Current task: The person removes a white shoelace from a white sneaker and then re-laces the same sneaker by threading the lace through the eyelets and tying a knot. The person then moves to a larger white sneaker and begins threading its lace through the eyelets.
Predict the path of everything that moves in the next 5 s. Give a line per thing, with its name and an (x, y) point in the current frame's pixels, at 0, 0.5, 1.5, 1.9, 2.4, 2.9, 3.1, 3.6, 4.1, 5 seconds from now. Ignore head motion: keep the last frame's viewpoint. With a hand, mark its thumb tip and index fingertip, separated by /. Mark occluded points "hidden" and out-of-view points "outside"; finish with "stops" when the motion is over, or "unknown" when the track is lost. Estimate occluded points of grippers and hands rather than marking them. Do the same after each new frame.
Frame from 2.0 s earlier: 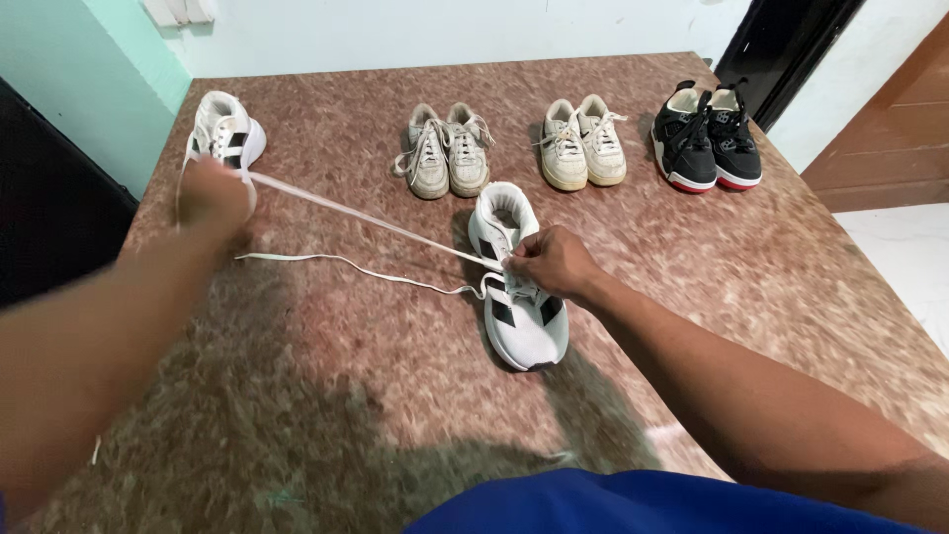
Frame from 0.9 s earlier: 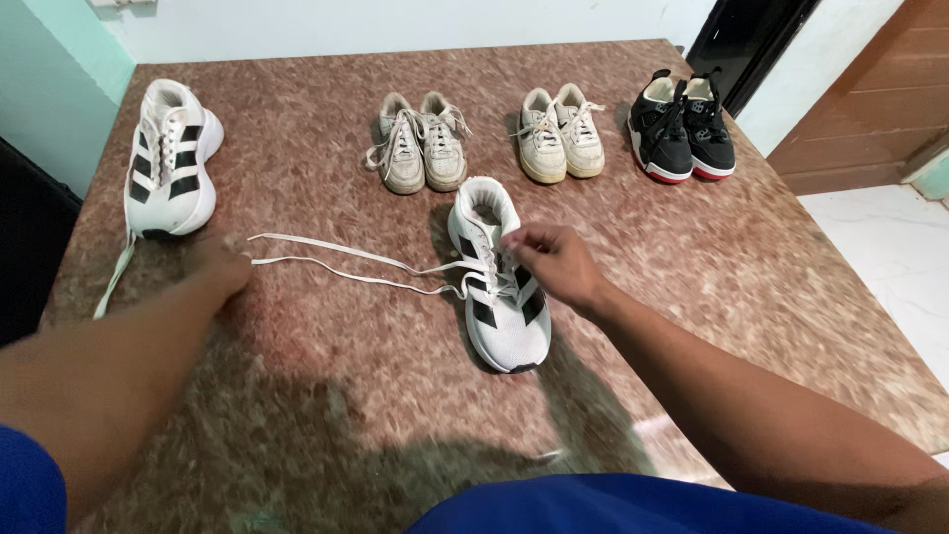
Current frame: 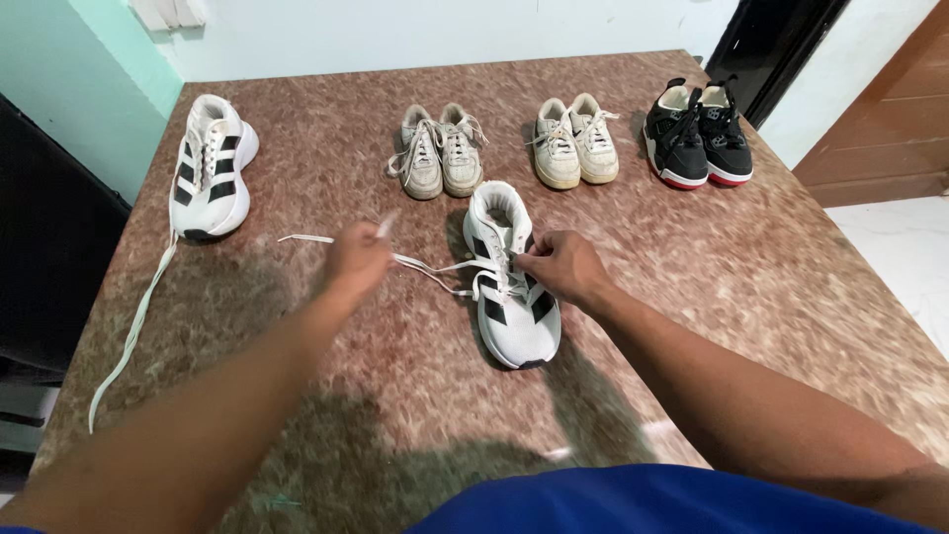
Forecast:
white shoelace: (483, 266) (511, 263) (520, 274) (511, 274) (516, 270) (514, 266) (514, 269) (514, 270) (515, 268) (503, 277)
left hand: (388, 238)/(386, 240) (505, 248)/(502, 243) (516, 268)/(517, 267) (499, 238)/(495, 214) (505, 237)/(493, 232) (499, 233)/(496, 226) (484, 230)/(496, 221) (486, 228)/(494, 225) (485, 228)/(494, 226) (477, 267)/(472, 275)
right hand: (517, 264)/(531, 268) (532, 254)/(529, 261) (532, 263)/(527, 265) (539, 267)/(542, 277) (667, 265)/(683, 267) (764, 282)/(781, 282) (641, 246)/(655, 238) (535, 269)/(544, 275) (580, 256)/(589, 259) (519, 268)/(530, 277)

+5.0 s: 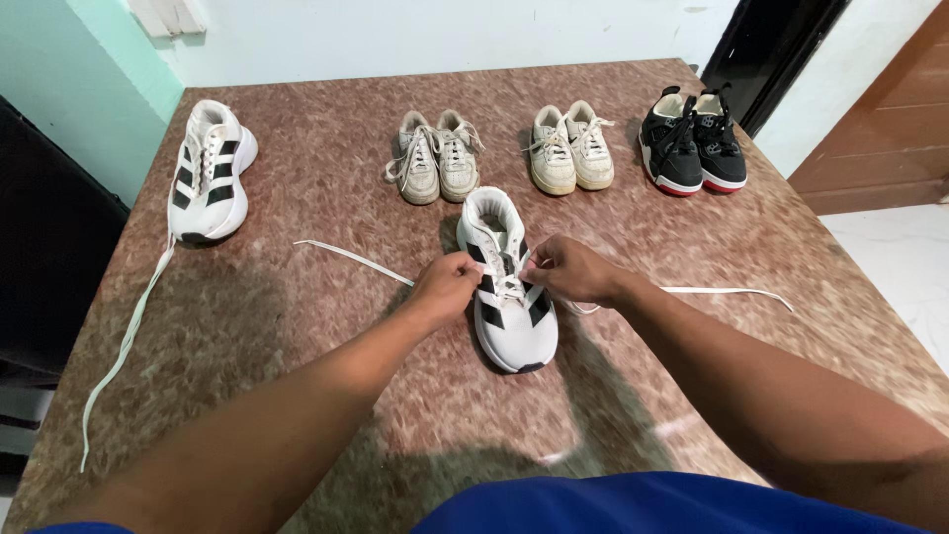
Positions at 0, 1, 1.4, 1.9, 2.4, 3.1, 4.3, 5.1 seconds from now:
white shoelace: (506, 283) (504, 286) (499, 285) (507, 281) (506, 282) (497, 284) (479, 278) (481, 265)
left hand: (479, 273)/(474, 281) (462, 277)/(461, 292) (444, 262)/(443, 261) (498, 249)/(495, 225) (474, 251)/(474, 241) (473, 255)/(461, 233) (464, 268)/(463, 269) (190, 155)/(168, 164)
right hand: (522, 275)/(532, 284) (564, 282)/(574, 291) (759, 312)/(786, 294) (731, 268)/(727, 275) (605, 257)/(602, 262) (502, 267)/(503, 260) (487, 258)/(502, 265) (497, 261)/(514, 271)

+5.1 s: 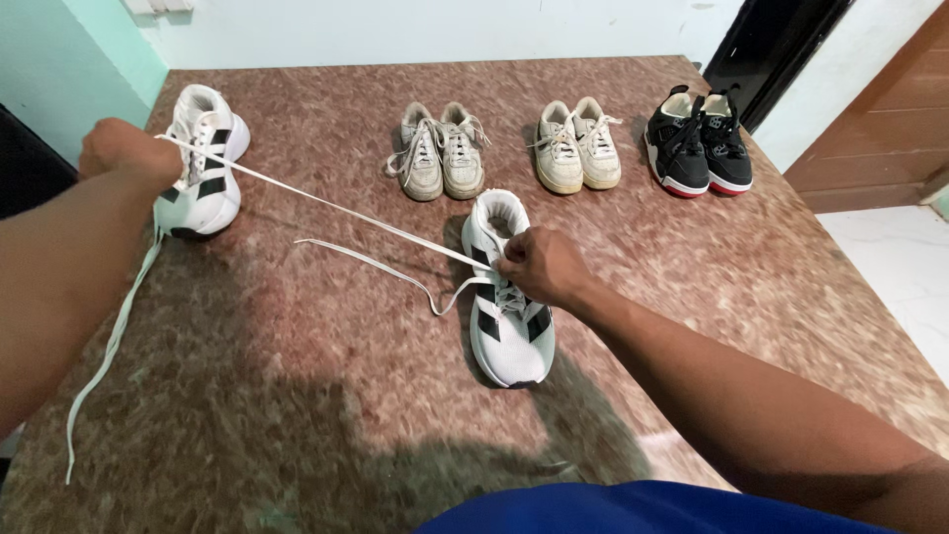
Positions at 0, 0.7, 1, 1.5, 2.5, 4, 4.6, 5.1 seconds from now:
white shoelace: (486, 270) (490, 275) (490, 276) (486, 276) (512, 284) (514, 271) stops
left hand: (173, 147)/(148, 156) (289, 224)/(275, 227) (327, 244)/(305, 248) (352, 253)/(347, 252) (512, 265)/(513, 259) (489, 242)/(494, 240) (499, 247)/(495, 241) (504, 247)/(489, 241)
right hand: (502, 265)/(519, 275) (517, 248)/(515, 255) (527, 242)/(522, 251) (508, 263)/(532, 269) (530, 264)/(532, 269) (738, 222)/(720, 225) (788, 220)/(773, 212) (726, 223)/(715, 229)

